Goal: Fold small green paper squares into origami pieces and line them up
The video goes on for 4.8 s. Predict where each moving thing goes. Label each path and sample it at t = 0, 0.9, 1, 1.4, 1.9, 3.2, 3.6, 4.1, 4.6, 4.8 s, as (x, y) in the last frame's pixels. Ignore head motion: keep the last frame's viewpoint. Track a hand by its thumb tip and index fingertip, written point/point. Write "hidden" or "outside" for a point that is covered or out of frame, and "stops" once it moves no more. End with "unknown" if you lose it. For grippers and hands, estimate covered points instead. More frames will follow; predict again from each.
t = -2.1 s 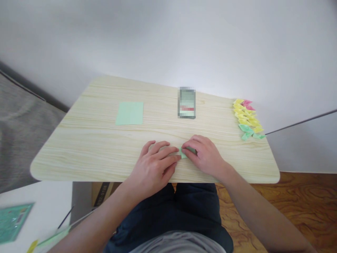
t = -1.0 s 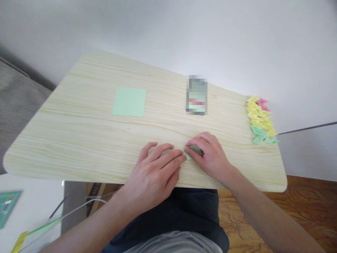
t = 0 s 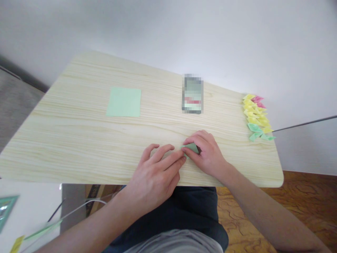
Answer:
folded green origami paper: (189, 149) (189, 150) (189, 151) (189, 151) (190, 153) (196, 110) (195, 106) (188, 110) (187, 112) (187, 114)
left hand: (179, 169)/(189, 160) (180, 170)/(189, 161) (180, 171)/(189, 161) (180, 172)/(190, 163) (186, 167)/(189, 161) (185, 116)/(196, 113) (181, 106)/(187, 95) (189, 110)/(188, 116) (188, 116)/(183, 121) (189, 120)/(183, 126)
right hand: (183, 150)/(185, 146) (189, 154)/(196, 132) (189, 156)/(196, 135) (196, 154)/(199, 136) (199, 153)/(195, 140) (205, 121)/(201, 112) (204, 117)/(199, 110) (198, 125)/(193, 117) stops

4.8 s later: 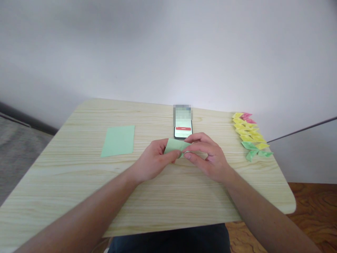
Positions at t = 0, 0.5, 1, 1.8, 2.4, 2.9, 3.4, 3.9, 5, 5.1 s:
folded green origami paper: (177, 147) (181, 142) (182, 145) (183, 150) (182, 176) (179, 176) stops
left hand: (180, 152)/(176, 158) (181, 152)/(177, 159) (183, 155)/(179, 164) (183, 152)/(179, 157) (173, 184)/(181, 182) (169, 195)/(180, 190) (170, 194)/(179, 191) (171, 200)/(180, 190) (173, 205)/(184, 190) (173, 204)/(184, 190)
right hand: (188, 156)/(184, 153) (189, 153)/(187, 150) (191, 150)/(193, 147) (188, 154)/(191, 153) (194, 185)/(191, 185) (188, 178)/(188, 178) (188, 177)/(189, 177) (188, 178)/(189, 179) (189, 177)/(188, 174) (188, 178)/(188, 172)

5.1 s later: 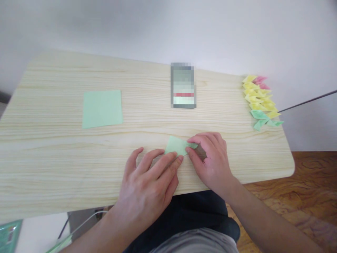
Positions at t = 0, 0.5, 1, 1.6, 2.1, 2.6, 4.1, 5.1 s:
folded green origami paper: (179, 146) (178, 146) (179, 147) (179, 151) (179, 151) (179, 156) (183, 151) (184, 151)
left hand: (174, 173)/(186, 160) (176, 173)/(186, 161) (176, 173)/(186, 162) (173, 173)/(181, 167) (174, 173)/(181, 168) (169, 164)/(179, 161) (177, 156)/(174, 158) (179, 157)/(179, 153)
right hand: (190, 149)/(189, 143) (191, 150)/(187, 148) (198, 147)/(193, 145) (186, 153)/(189, 148) (185, 159)/(188, 150) (188, 158)/(185, 148) (189, 161)/(189, 161) (191, 162)/(184, 154)

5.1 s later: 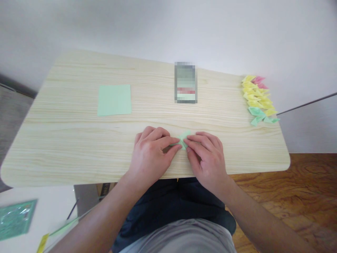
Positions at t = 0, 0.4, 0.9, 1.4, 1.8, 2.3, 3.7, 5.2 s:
folded green origami paper: (184, 140) (183, 140) (183, 140) (183, 139) (183, 140) (183, 140) (185, 147) (183, 146)
left hand: (179, 144)/(179, 142) (180, 144)/(179, 142) (181, 145)/(179, 142) (180, 145)/(178, 140) (179, 144)/(178, 140) (181, 144)/(178, 141) (181, 150)/(182, 145) (177, 154)/(176, 148)
right hand: (190, 149)/(184, 142) (192, 150)/(184, 142) (190, 148)/(184, 142) (187, 150)/(184, 143) (189, 150)/(183, 143) (189, 151)/(181, 143) (189, 152)/(188, 145) (188, 169)/(188, 152)

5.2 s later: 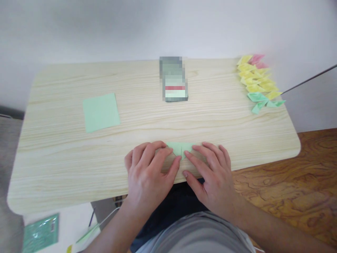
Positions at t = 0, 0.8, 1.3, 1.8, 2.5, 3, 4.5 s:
left hand: (175, 159)/(173, 153) (172, 154)/(173, 145) (172, 156)/(175, 147) (173, 148)/(174, 147) unknown
right hand: (188, 172)/(185, 155) (190, 151)/(189, 143) (191, 151)/(190, 151) (193, 147)/(188, 151) unknown

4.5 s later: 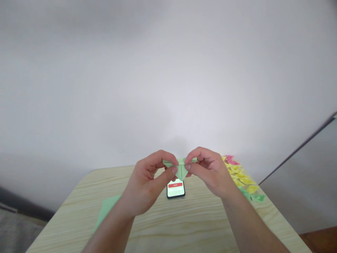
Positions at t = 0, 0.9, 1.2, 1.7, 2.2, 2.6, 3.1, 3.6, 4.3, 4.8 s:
folded green origami paper: (181, 167) (180, 166) (179, 164) (180, 163) (180, 163) (181, 162) (183, 160) (182, 162) (182, 154) (182, 156)
left hand: (177, 169)/(178, 166) (177, 164)/(176, 169) (178, 164)/(177, 167) (178, 165)/(177, 168) (175, 163)/(176, 166) (172, 164)/(176, 164) (175, 164)/(179, 162) (180, 165)/(179, 161) (179, 166)/(175, 160) (175, 165)/(171, 162)
right hand: (186, 165)/(187, 163) (185, 166)/(187, 158) (184, 164)/(184, 158) (183, 163)/(182, 165) (187, 164)/(182, 166) (190, 164)/(188, 169) (186, 164)/(184, 160) (185, 164)/(185, 161) (188, 165)/(189, 160) (194, 165)/(193, 160)

